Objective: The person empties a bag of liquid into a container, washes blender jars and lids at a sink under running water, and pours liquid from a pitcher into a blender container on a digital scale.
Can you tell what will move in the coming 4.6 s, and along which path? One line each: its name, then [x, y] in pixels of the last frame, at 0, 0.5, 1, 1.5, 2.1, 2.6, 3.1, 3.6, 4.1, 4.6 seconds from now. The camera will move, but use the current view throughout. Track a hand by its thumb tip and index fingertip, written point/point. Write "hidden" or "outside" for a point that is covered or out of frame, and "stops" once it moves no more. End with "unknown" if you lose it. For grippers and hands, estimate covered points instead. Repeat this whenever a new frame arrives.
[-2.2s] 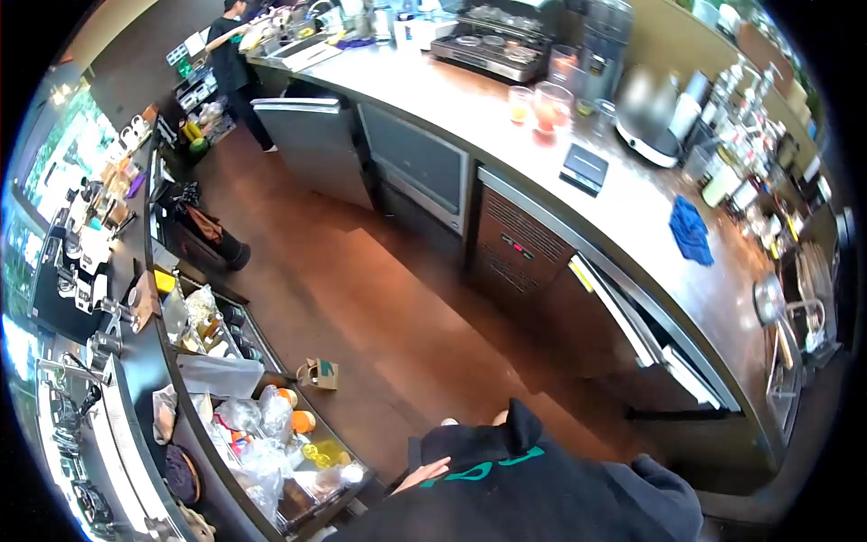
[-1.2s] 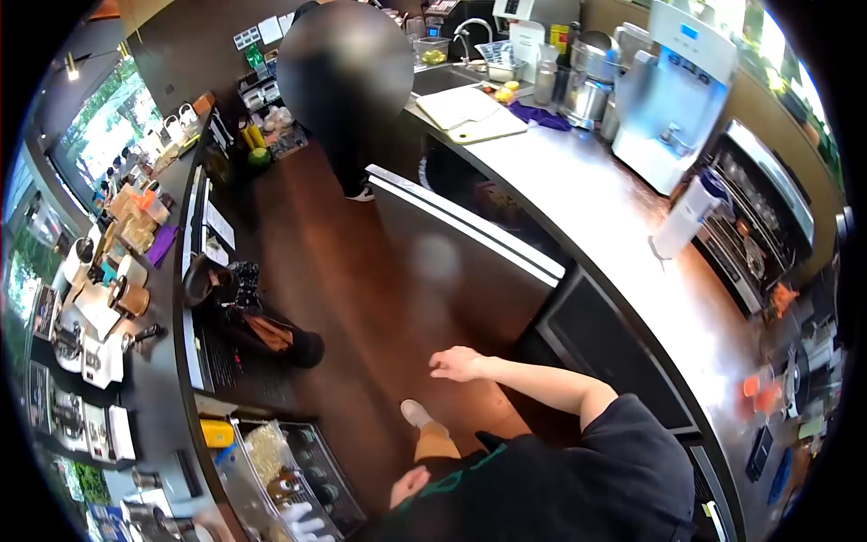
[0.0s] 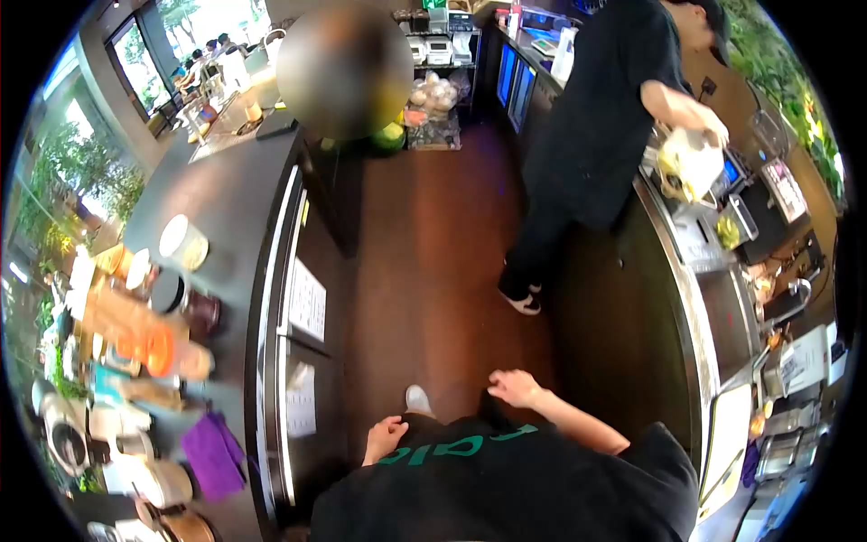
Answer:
translucent plastic bottle: [564, 57] [564, 57] [564, 57] [565, 56] [524, 52] [441, 146] [699, 277] [726, 327] [740, 290] [743, 296]
left hand: [408, 425]/[400, 418] [408, 226]/[408, 243] [389, 152]/[390, 164] [443, 105]/[443, 112] [473, 70]/[483, 74] [462, 152]/[466, 169] [703, 278]/[702, 274] [729, 336]/[739, 330] [761, 292]/[760, 271] [762, 299]/[761, 280]
right hand: [491, 393]/[496, 385] [498, 291]/[504, 300] [434, 113]/[435, 119] [540, 57]/[555, 61] [510, 44]/[528, 45] [440, 140]/[440, 159] [496, 290]/[498, 307] [607, 456]/[606, 462] [782, 348]/[787, 380] [792, 372]/[793, 378]

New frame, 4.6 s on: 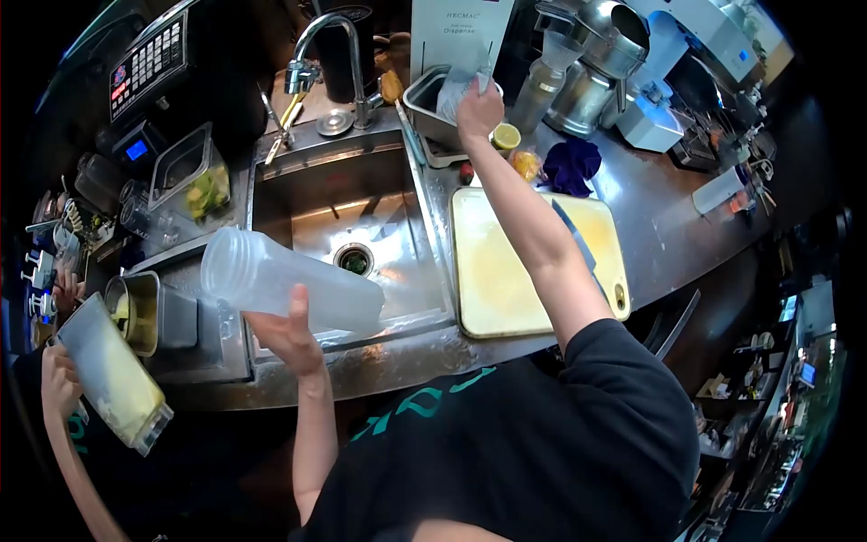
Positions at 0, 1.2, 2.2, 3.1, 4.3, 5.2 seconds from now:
translucent plastic bottle: [291, 282] [377, 224] [319, 249] [325, 258] [328, 254] [332, 258]
clear printed coconut milk bag: [458, 92] [509, 231] [424, 242] [413, 248] [436, 254] [439, 249]
left hand: [297, 287]/[254, 267] [385, 263]/[368, 221] [349, 278]/[343, 234] [354, 283]/[348, 241] [354, 279]/[349, 238] [361, 279]/[351, 238]
right hand: [472, 79]/[482, 75] [532, 198]/[517, 196] [433, 222]/[412, 208] [411, 239]/[402, 214] [493, 239]/[467, 228] [493, 224]/[464, 218]

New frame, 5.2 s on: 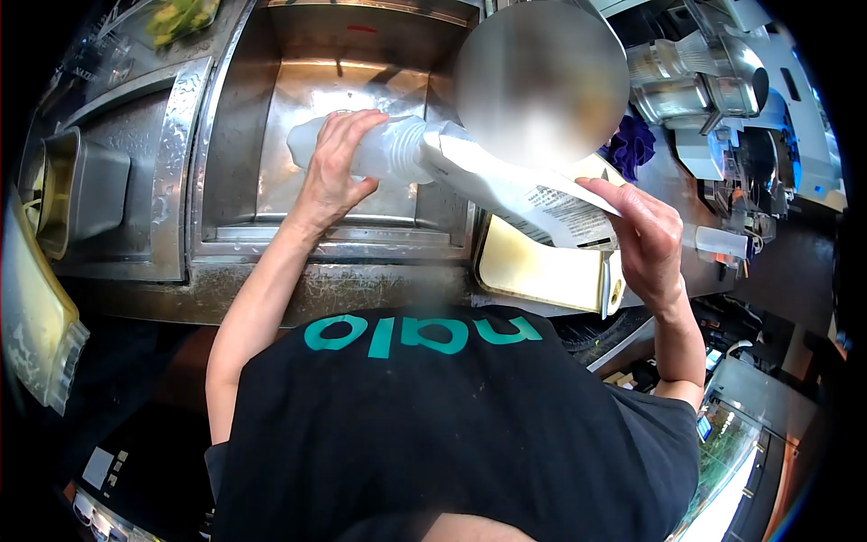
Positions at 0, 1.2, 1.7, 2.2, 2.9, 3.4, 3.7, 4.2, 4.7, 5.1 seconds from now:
translucent plastic bottle: [368, 148] [377, 152] [384, 155] [388, 156] stops
clear printed coconut milk bag: [526, 194] [543, 200] [530, 181] [530, 177] [525, 168] [526, 161] [522, 154] [521, 146] [515, 142] [516, 138]
left hand: [372, 173]/[386, 116] [378, 179]/[387, 118] [383, 181]/[386, 122] [385, 183]/[384, 124] stops
right hand: [613, 207]/[590, 181] [630, 191]/[601, 159] [636, 187]/[602, 152] [642, 185]/[605, 144] [646, 160]/[598, 125] [651, 149]/[593, 108] [653, 138]/[582, 88] [655, 127]/[584, 89] [663, 126]/[572, 79] [672, 120]/[577, 72]

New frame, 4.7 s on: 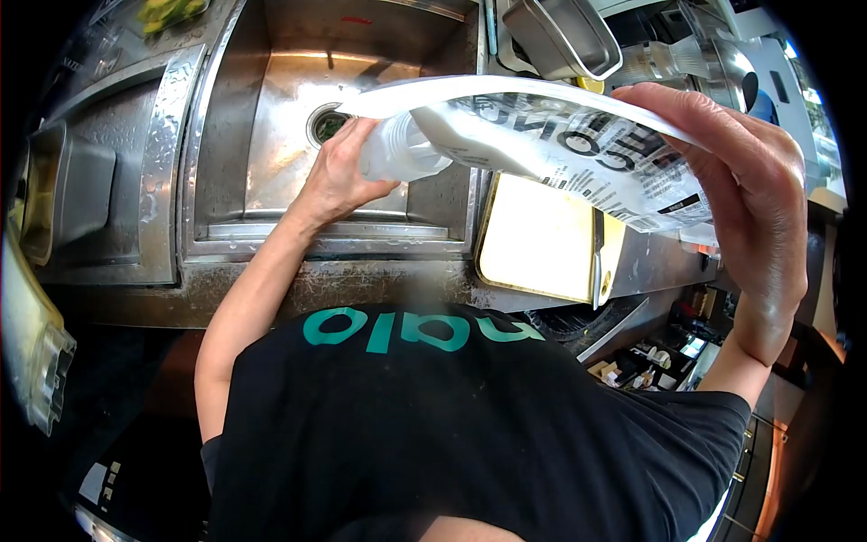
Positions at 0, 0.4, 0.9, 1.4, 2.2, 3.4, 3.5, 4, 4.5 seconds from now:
translucent plastic bottle: [397, 148] [397, 146] [395, 146] [396, 144] [396, 142] [385, 139] [386, 139] [392, 143] [608, 186]
clear printed coconut milk bag: [559, 145] [561, 141] [559, 136] [564, 132] [564, 124] [513, 89] [510, 104] [527, 132] [715, 189]
left hand: [393, 180]/[387, 118] [393, 180]/[387, 115] [390, 180]/[381, 116] [391, 180]/[384, 114] [390, 179]/[381, 113] [388, 172]/[375, 109] [389, 172]/[376, 110] [392, 173]/[382, 114] [581, 216]/[592, 139]
right hand: [685, 140]/[629, 98] [694, 135]/[634, 92] [700, 133]/[639, 83] [704, 131]/[642, 75] [716, 114]/[642, 60] [652, 62]/[583, 16] [638, 66]/[571, 25] [638, 99]/[579, 60] unknown

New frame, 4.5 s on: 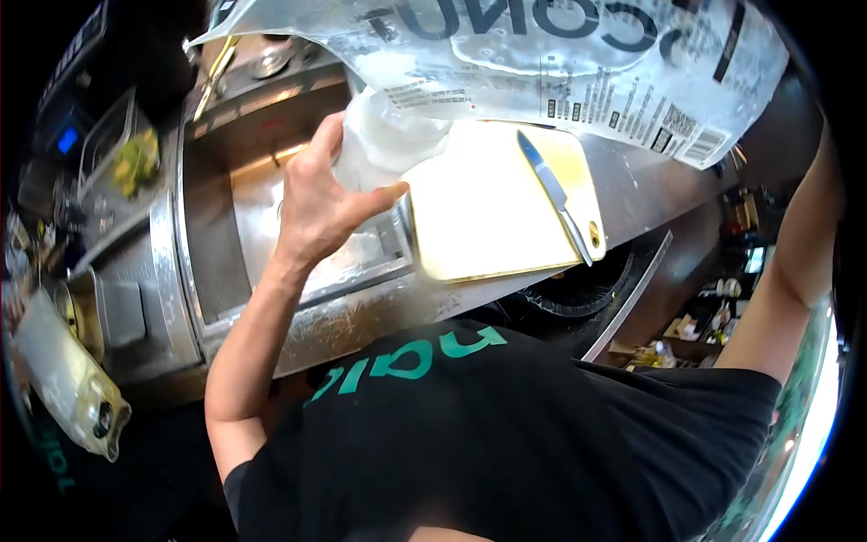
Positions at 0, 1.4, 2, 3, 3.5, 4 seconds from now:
translucent plastic bottle: [386, 146] [586, 159] stops
clear printed coconut milk bag: [535, 61] [658, 96] [627, 71] [652, 95] [651, 94] [654, 110]
left hand: [400, 183]/[373, 121] [592, 85]/[591, 78] [595, 96]/[589, 73] [603, 103]/[590, 81] [601, 113]/[599, 81] [589, 122]/[570, 84]

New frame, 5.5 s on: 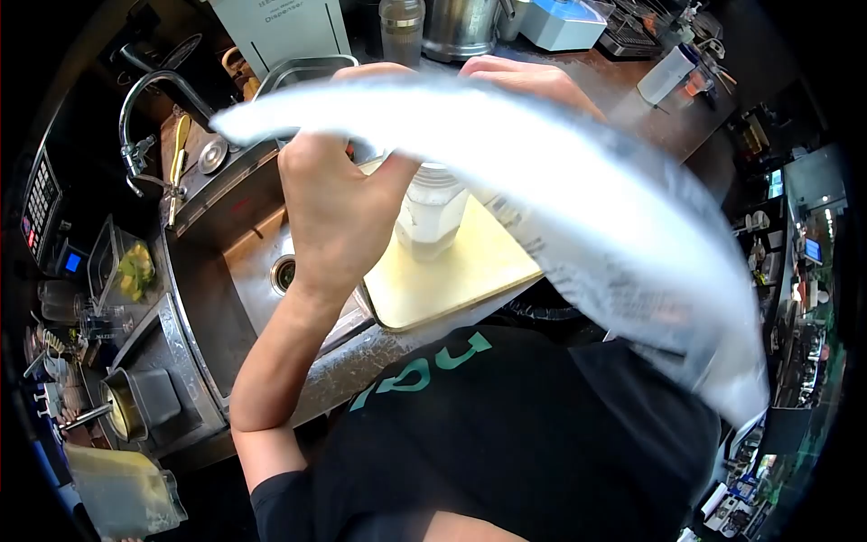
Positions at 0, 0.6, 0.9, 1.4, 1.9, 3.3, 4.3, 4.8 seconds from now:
translucent plastic bottle: [431, 213] [431, 213] [431, 213] [431, 213] [436, 191] [439, 203] stops
clear printed coconut milk bag: [555, 183] [548, 97] [532, 76] [593, 85] [602, 96] [536, 91] [516, 71] [532, 82]
left hand: [435, 142]/[412, 81] [415, 144]/[378, 123] [429, 140]/[406, 106] [390, 126]/[381, 101] [460, 206]/[408, 115] [409, 146]/[377, 74] [416, 126]/[423, 100] [437, 132]/[429, 107]
right hand: [474, 155]/[450, 118] [542, 162]/[524, 122] [599, 119]/[572, 85] [630, 122]/[597, 90] [632, 117]/[591, 82] [606, 115]/[567, 82] [587, 99]/[561, 70] [485, 136]/[483, 99]

